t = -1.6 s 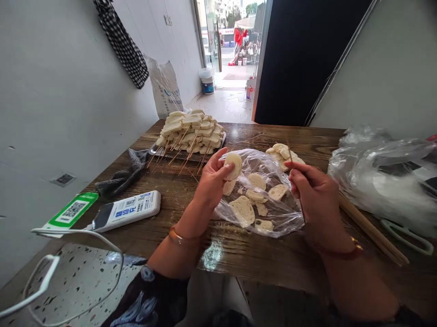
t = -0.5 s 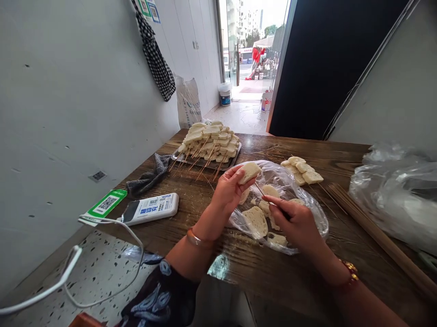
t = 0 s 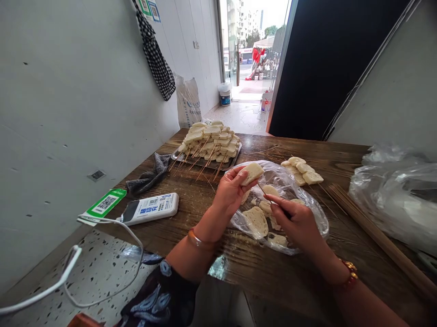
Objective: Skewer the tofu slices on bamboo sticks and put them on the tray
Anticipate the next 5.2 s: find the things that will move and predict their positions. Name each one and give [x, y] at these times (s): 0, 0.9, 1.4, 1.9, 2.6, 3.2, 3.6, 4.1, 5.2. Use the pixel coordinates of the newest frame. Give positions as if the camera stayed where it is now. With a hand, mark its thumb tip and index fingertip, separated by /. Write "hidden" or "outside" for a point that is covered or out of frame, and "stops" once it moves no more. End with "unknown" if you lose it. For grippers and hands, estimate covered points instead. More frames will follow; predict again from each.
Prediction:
bamboo skewer: [267, 197] [270, 196] [268, 193] [270, 197] [276, 204] [304, 193] [312, 191] [311, 190] [277, 206]
tofu slice: [252, 173] [261, 177] [259, 179] [257, 179] [272, 190] [296, 174] [309, 170] [308, 169] [268, 197]
tofu slice: [255, 222] [255, 222] [255, 222] [255, 222] [255, 222] [255, 222] [259, 221] [260, 184] [243, 170]
left hand: [251, 171]/[248, 168] [261, 178]/[257, 174] [254, 174]/[259, 169] [258, 179]/[263, 174] [271, 188]/[276, 190] [274, 195]/[272, 190] [254, 219]/[264, 212] [260, 183]/[256, 181] [244, 168]/[244, 168]
right hand: [273, 206]/[264, 196] [273, 202]/[265, 193] [271, 204]/[265, 195] [272, 204]/[267, 202] [271, 201]/[272, 210] [298, 187]/[291, 186] [309, 181]/[302, 180] [307, 183]/[300, 182] [276, 207]/[270, 208]

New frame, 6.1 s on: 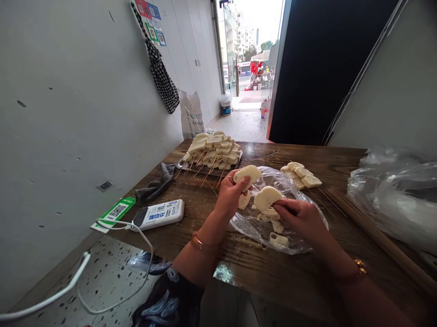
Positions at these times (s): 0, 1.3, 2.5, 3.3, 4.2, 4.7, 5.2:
bamboo skewer: [277, 207] [275, 208] [277, 211] [282, 200] [301, 191] [297, 191] [289, 196]
tofu slice: [268, 199] [268, 199] [270, 200] [275, 191] [297, 178] [293, 180] [283, 187]
tofu slice: [247, 175] [249, 182] [253, 184] [264, 176] [291, 162] [285, 164] [274, 172]
small tofu slice: [244, 200] [244, 200] [244, 200] [244, 200] [246, 180] [253, 179] [249, 176]
left hand: [252, 177]/[247, 174] [247, 177]/[255, 173] [253, 180]/[260, 179] [245, 172]/[247, 169] [248, 184]/[244, 174] [254, 179]/[248, 177] [242, 171]/[245, 171]
right hand: [274, 207]/[270, 208] [271, 206]/[270, 212] [271, 208]/[272, 213] [279, 198]/[278, 206] [300, 186]/[294, 190] [296, 188]/[291, 192] [287, 194]/[285, 201]

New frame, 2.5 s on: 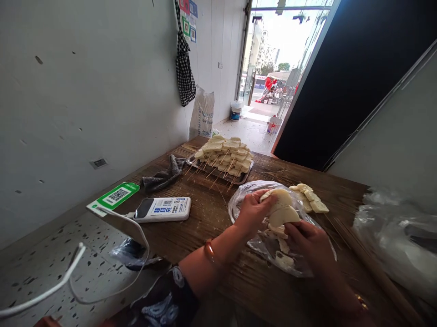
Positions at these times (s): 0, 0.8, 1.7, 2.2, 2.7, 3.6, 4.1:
bamboo skewer: [289, 229] [297, 219] [318, 214] [314, 214] [306, 217] [292, 226] [292, 225]
tofu slice: [283, 217] [291, 208] [315, 200] [311, 202] [300, 206] [285, 218] [284, 217]
tofu slice: [279, 199] [282, 192] [311, 184] [305, 184] [293, 189] [273, 202] [272, 203]
small tofu slice: [263, 211] [263, 211] [267, 192] [281, 194] [279, 190] [262, 183] [263, 183]
left hand: [279, 195]/[281, 194] [268, 184]/[266, 181] [264, 195]/[261, 185] [275, 193]/[267, 189] [267, 183]/[266, 183] [260, 182]/[254, 170] [261, 183]/[255, 170]
right hand: [284, 225]/[282, 230] [295, 217]/[291, 224] [318, 210]/[309, 212] [314, 211]/[306, 213] [305, 214]/[299, 221] [293, 225]/[287, 228] [292, 224]/[286, 227]

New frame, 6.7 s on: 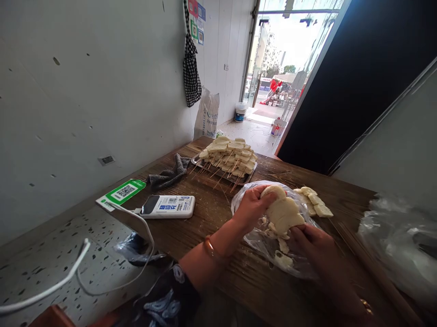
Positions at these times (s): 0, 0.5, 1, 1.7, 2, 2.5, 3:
bamboo skewer: [293, 231] [289, 224] [289, 224] [301, 214] [264, 219] [213, 236] [206, 234]
tofu slice: [289, 223] [283, 215] [286, 216] [300, 204] [264, 209] [220, 230] [215, 226]
tofu slice: [282, 210] [274, 202] [277, 204] [295, 188] [263, 192] [226, 217] [225, 217]
small tofu slice: [274, 195] [282, 190] [292, 194] [315, 179] [281, 188] [236, 211] hidden
clear plastic bag: [278, 232] [278, 232] [278, 232] [278, 232] [278, 232] [274, 213] [302, 223]
tofu scraps: [282, 246] [282, 246] [282, 246] [282, 246] [282, 246] [282, 246] [326, 249]
left hand: [281, 195]/[284, 193] [278, 189]/[278, 186] [282, 193]/[283, 191] [286, 186]/[285, 182] [270, 204]/[264, 190] [231, 224]/[232, 208] [262, 207]/[263, 188]
right hand: [292, 228]/[291, 239] [290, 224]/[284, 225] [290, 221]/[286, 231] [302, 217]/[291, 217] [280, 239]/[272, 226] [316, 238]/[318, 233] [373, 240]/[363, 236]

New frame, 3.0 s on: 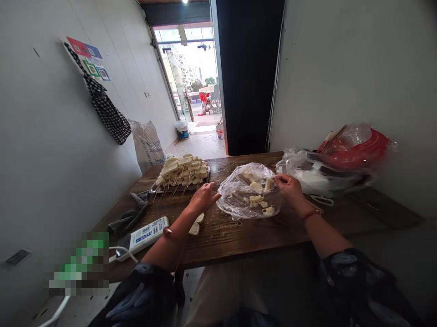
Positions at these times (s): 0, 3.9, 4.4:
clear plastic bag: [249, 192] [250, 203] [246, 209]
large translucent plastic bag: [318, 173] [322, 176] [330, 165]
left hand: [220, 195]/[217, 184] [270, 170]/[266, 159] [233, 232]/[245, 207]
right hand: [273, 178]/[272, 179] [285, 205]/[276, 201] [269, 231]/[262, 204]

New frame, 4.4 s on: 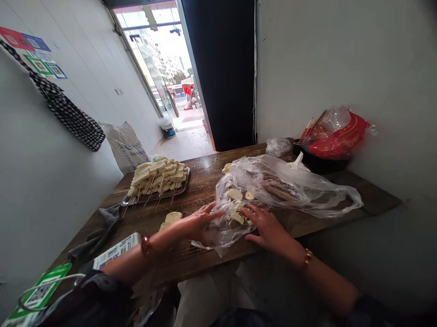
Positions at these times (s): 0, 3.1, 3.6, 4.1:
clear plastic bag: [227, 213] [272, 170] [273, 171] [278, 170]
tofu scraps: [238, 206] [278, 175] stops
left hand: [211, 242]/[224, 213] [264, 180]/[260, 177] [262, 176]/[258, 175] [257, 163]/[260, 165]
right hand: [248, 237]/[241, 209] [290, 162]/[294, 169] [300, 156]/[295, 159] [300, 161]/[302, 158]

